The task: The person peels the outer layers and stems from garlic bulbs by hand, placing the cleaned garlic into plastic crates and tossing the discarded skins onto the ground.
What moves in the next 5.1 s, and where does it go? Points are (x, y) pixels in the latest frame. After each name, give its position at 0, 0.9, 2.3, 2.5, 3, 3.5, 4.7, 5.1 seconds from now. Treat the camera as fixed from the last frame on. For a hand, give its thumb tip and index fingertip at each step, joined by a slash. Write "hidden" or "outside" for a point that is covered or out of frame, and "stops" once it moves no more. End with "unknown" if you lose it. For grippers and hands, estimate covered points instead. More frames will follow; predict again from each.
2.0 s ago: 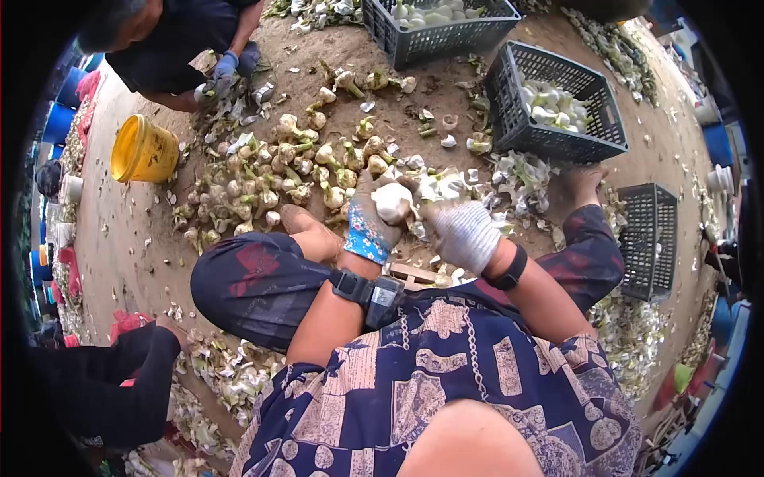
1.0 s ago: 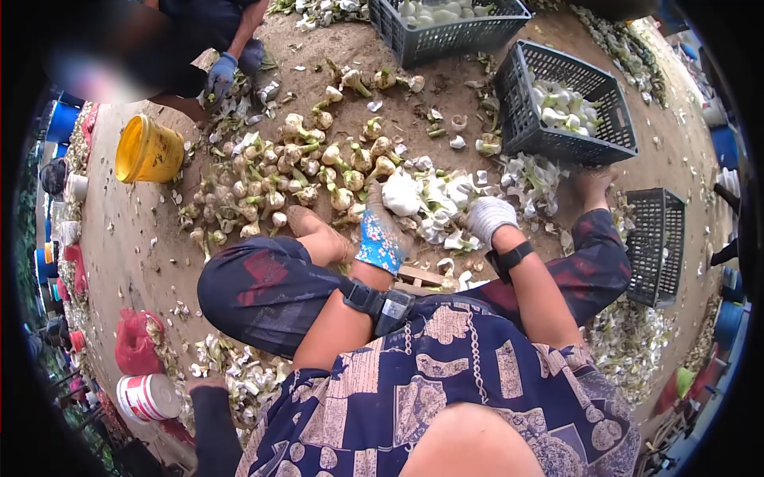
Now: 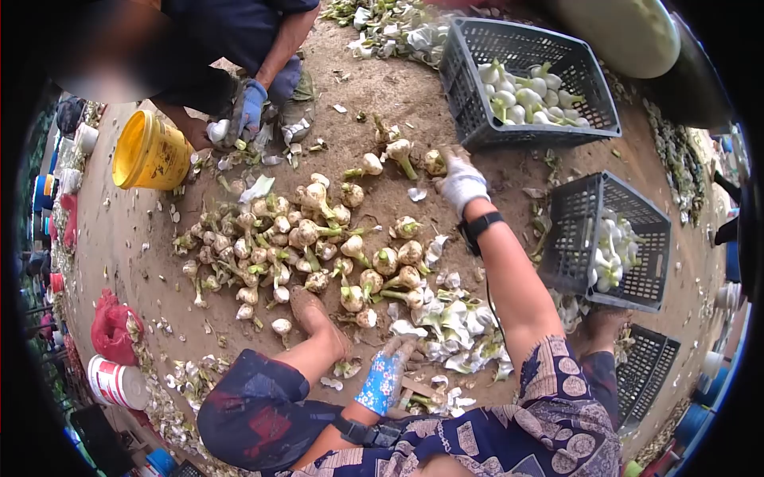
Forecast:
garlic bulb: (436, 162) (478, 429) (447, 434) (450, 432) (450, 408) (421, 443) (645, 359) hidden
left hand: (411, 345)/(416, 340) (477, 438)/(491, 422) (427, 409)/(472, 407) (431, 416)/(475, 396) (460, 413)/(462, 393) (412, 429)/(446, 409) (464, 404)/(475, 377) (410, 352)/(417, 346)
right hand: (443, 175)/(445, 149) (494, 421)/(486, 412) (494, 460)/(494, 440) (532, 411)/(549, 388) (456, 421)/(459, 413) (468, 473)/(470, 471) (635, 346)/(667, 338) (403, 280)/(396, 270)

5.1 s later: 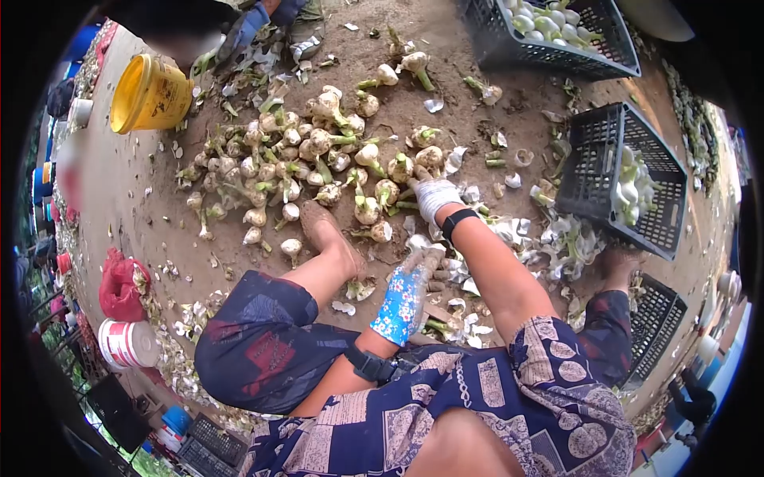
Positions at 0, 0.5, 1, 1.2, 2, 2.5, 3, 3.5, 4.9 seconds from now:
garlic bulb: (426, 181) (482, 284) (521, 366) (512, 377) (477, 351) (473, 328) (466, 341) (453, 305) hidden
garlic bulb: (429, 157) (429, 157) (429, 157) (429, 157) (429, 157) (429, 157) (429, 157) (429, 157) (453, 257)
left hand: (435, 255)/(441, 252) (481, 300)/(475, 263) (508, 375)/(546, 371) (512, 391)/(527, 355) (461, 326)/(505, 332) (470, 302)/(482, 283) (449, 326)/(475, 301) (433, 288)/(452, 275) (456, 295)/(453, 245)
right hand: (421, 191)/(414, 181) (513, 317)/(502, 270) (538, 372)/(538, 354) (538, 385)/(525, 379) (531, 387)/(523, 371) (488, 354)/(499, 340) (547, 330)/(565, 312) (490, 369)/(491, 349) (490, 292)/(478, 276)

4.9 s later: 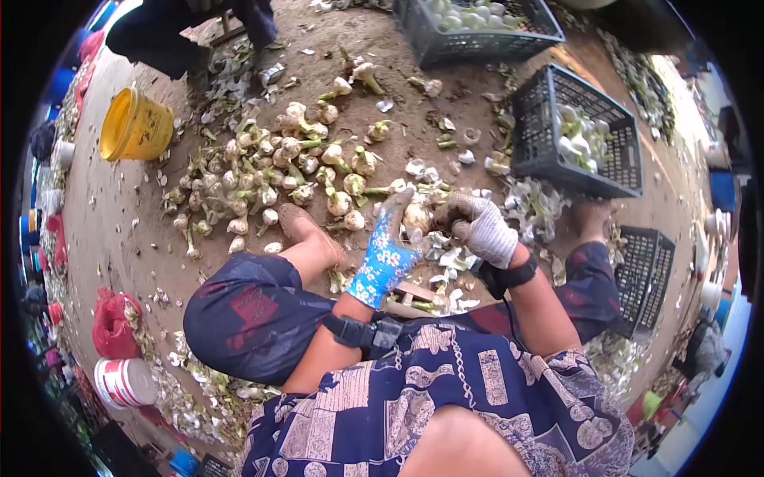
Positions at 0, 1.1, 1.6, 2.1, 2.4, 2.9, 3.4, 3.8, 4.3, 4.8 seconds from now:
garlic bulb: (418, 218) (439, 238) (452, 244) (428, 230) (416, 243) (394, 225) (430, 237) (410, 225) (567, 153) hidden
left hand: (423, 238)/(408, 189) (428, 240)/(455, 241) (438, 227)/(456, 229) (434, 241)/(443, 224) (425, 235)/(422, 216) (372, 209)/(401, 209) (414, 222)/(437, 221) (388, 207)/(420, 211) (450, 255)/(460, 277) (400, 231)/(393, 217)
right hand: (453, 228)/(438, 214) (480, 280)/(464, 273) (449, 297)/(451, 288) (451, 276)/(458, 247) (444, 257)/(443, 252) (508, 309)/(503, 295) (444, 266)/(446, 227) (479, 289)/(471, 266) (525, 170)/(532, 149) (360, 230)/(347, 213)

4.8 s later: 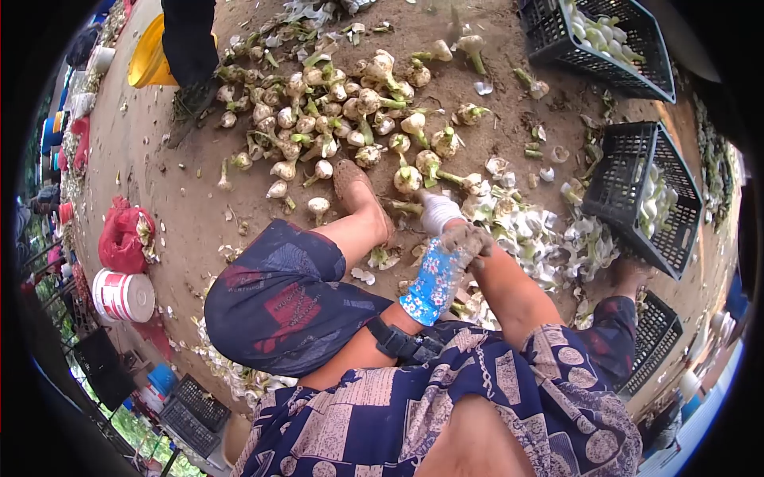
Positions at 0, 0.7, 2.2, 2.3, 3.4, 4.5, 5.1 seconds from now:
garlic bulb: (427, 209) (546, 319) (530, 325) (531, 326) (527, 294) hidden hidden
left hand: (485, 259)/(479, 237) (531, 332)/(557, 306) (533, 299)/(551, 303) (538, 302)/(552, 301) (536, 271)/(549, 257) (500, 276)/(493, 257) (464, 229)/(452, 212)
right hand: (422, 216)/(412, 192) (561, 319)/(551, 316) (564, 410)/(598, 378) (564, 361)/(579, 330) (543, 325)/(549, 315) (478, 267)/(486, 226) (472, 201)/(474, 184)

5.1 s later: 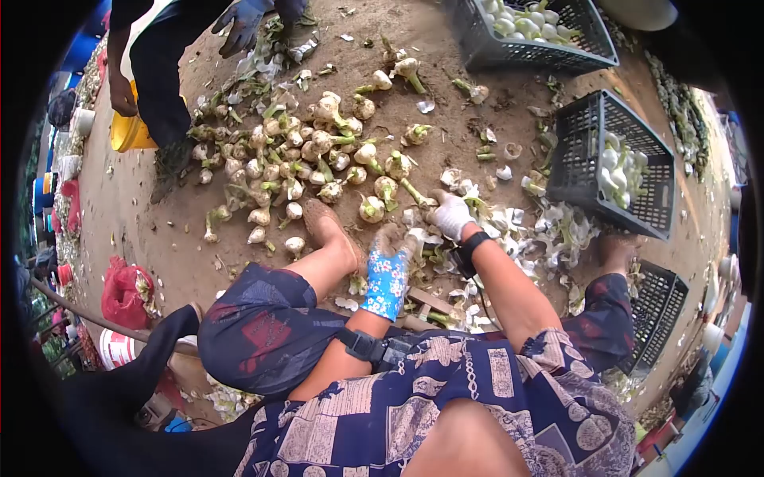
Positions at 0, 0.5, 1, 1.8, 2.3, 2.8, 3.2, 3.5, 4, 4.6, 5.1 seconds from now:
garlic bulb: (434, 203) (504, 298) (511, 318) (508, 310) (487, 308) (477, 280) (471, 334) (484, 339) (474, 320) (476, 320) (666, 321)
left hand: (417, 241)/(405, 228) (500, 310)/(505, 277) (501, 335)/(518, 311) (490, 302)/(493, 270) (474, 279)/(491, 285) (476, 266)/(478, 259) (441, 310)/(472, 313) (473, 294)/(477, 317) (486, 277)/(487, 276) (470, 268)/(479, 288) (491, 250)/(487, 244)
right hand: (430, 215)/(430, 198) (529, 294)/(519, 291) (530, 311)/(518, 310) (535, 335)/(525, 323) (542, 330)/(545, 312) (493, 294)/(495, 289) (522, 365)/(515, 358) (520, 332)/(529, 309) (498, 314)/(488, 313) (519, 304)/(522, 290) (660, 330)/(671, 321)

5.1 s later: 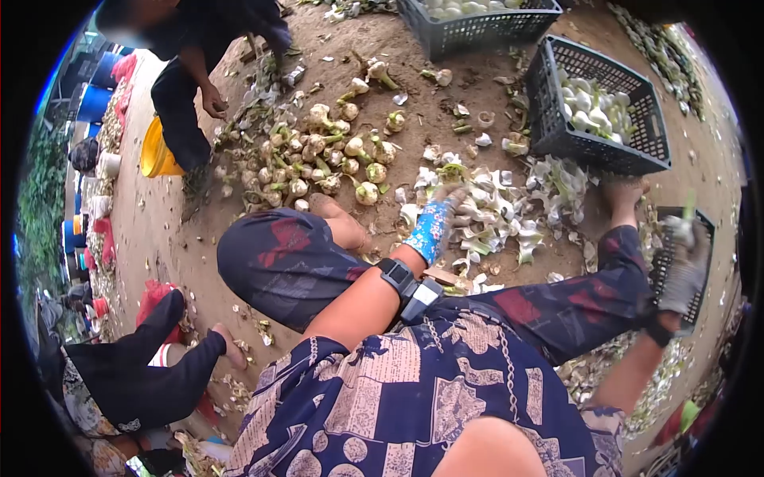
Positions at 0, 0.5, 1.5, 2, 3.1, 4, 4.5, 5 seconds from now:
garlic bulb: (366, 193) (370, 188) (482, 244) (415, 247) (427, 209) (393, 206) (417, 218) (467, 203)
left hand: (458, 190)/(459, 190) (374, 200)/(370, 195) (486, 265)/(485, 194) (398, 220)/(445, 203) (417, 181)/(437, 170) (371, 173)/(402, 168) (395, 176)/(426, 184) (416, 181)/(460, 184)
right hand: (678, 240)/(688, 226) (500, 224)/(500, 209) (502, 232)/(494, 220) (466, 233)/(450, 214) (516, 244)/(532, 215) (504, 320)/(499, 317) (442, 246)/(443, 229) (481, 216)/(484, 170)

